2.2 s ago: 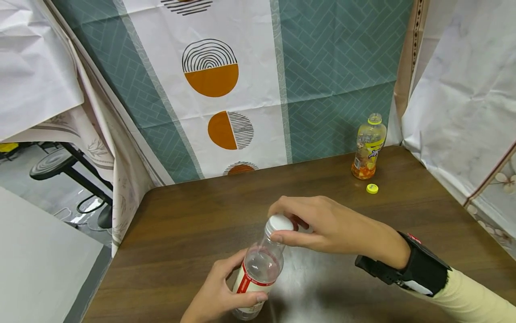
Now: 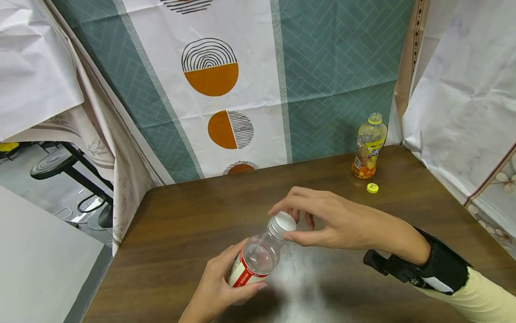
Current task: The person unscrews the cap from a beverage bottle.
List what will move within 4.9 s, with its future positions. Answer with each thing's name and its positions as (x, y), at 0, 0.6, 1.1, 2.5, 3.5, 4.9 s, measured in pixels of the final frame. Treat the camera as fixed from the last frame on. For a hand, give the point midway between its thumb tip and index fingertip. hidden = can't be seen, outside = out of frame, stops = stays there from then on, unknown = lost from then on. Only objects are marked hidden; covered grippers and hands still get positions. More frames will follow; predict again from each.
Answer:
white bottle cap: (285, 223) (290, 221) (290, 220) (288, 217) (302, 204) (367, 178)
right hand: (276, 229) (283, 212) (285, 222) (277, 223) (296, 210) (360, 181)

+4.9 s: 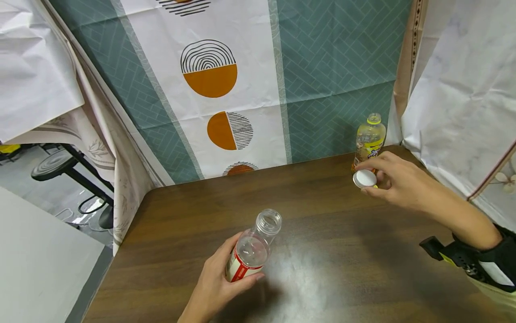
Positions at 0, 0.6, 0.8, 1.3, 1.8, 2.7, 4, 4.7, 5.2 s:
white bottle cap: (365, 179) (388, 173) (394, 172) (400, 175) (401, 180) (398, 185) stops
right hand: (358, 181) (382, 175) (389, 174) (399, 175) (403, 181) (398, 187) (404, 177) (370, 166) (338, 172)

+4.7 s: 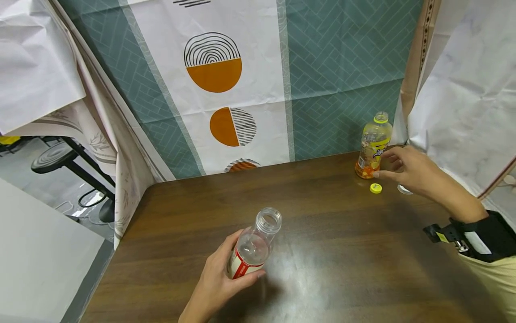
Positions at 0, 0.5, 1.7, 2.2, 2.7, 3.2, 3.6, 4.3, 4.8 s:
clear plastic bottle with red and white label: (252, 247) (253, 248) (253, 248) (258, 249) (259, 251) (261, 252) (271, 254) (324, 215) (357, 189)
left hand: (253, 253) (255, 254) (255, 254) (261, 255) (263, 257) (262, 257) (266, 261) (262, 255) (263, 254)
right hand: (376, 165) (345, 172) (287, 218) (272, 228) (265, 231) (265, 238) (273, 238) (324, 197) (363, 169)

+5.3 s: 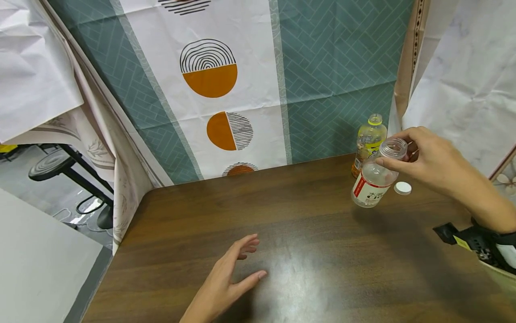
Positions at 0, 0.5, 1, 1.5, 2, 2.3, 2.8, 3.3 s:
clear plastic bottle with red and white label: (377, 176) (397, 161) (407, 148) (408, 147) (407, 147) (404, 150) stops
right hand: (384, 152) (405, 134) (418, 122) (418, 124) (416, 125) (411, 127) stops

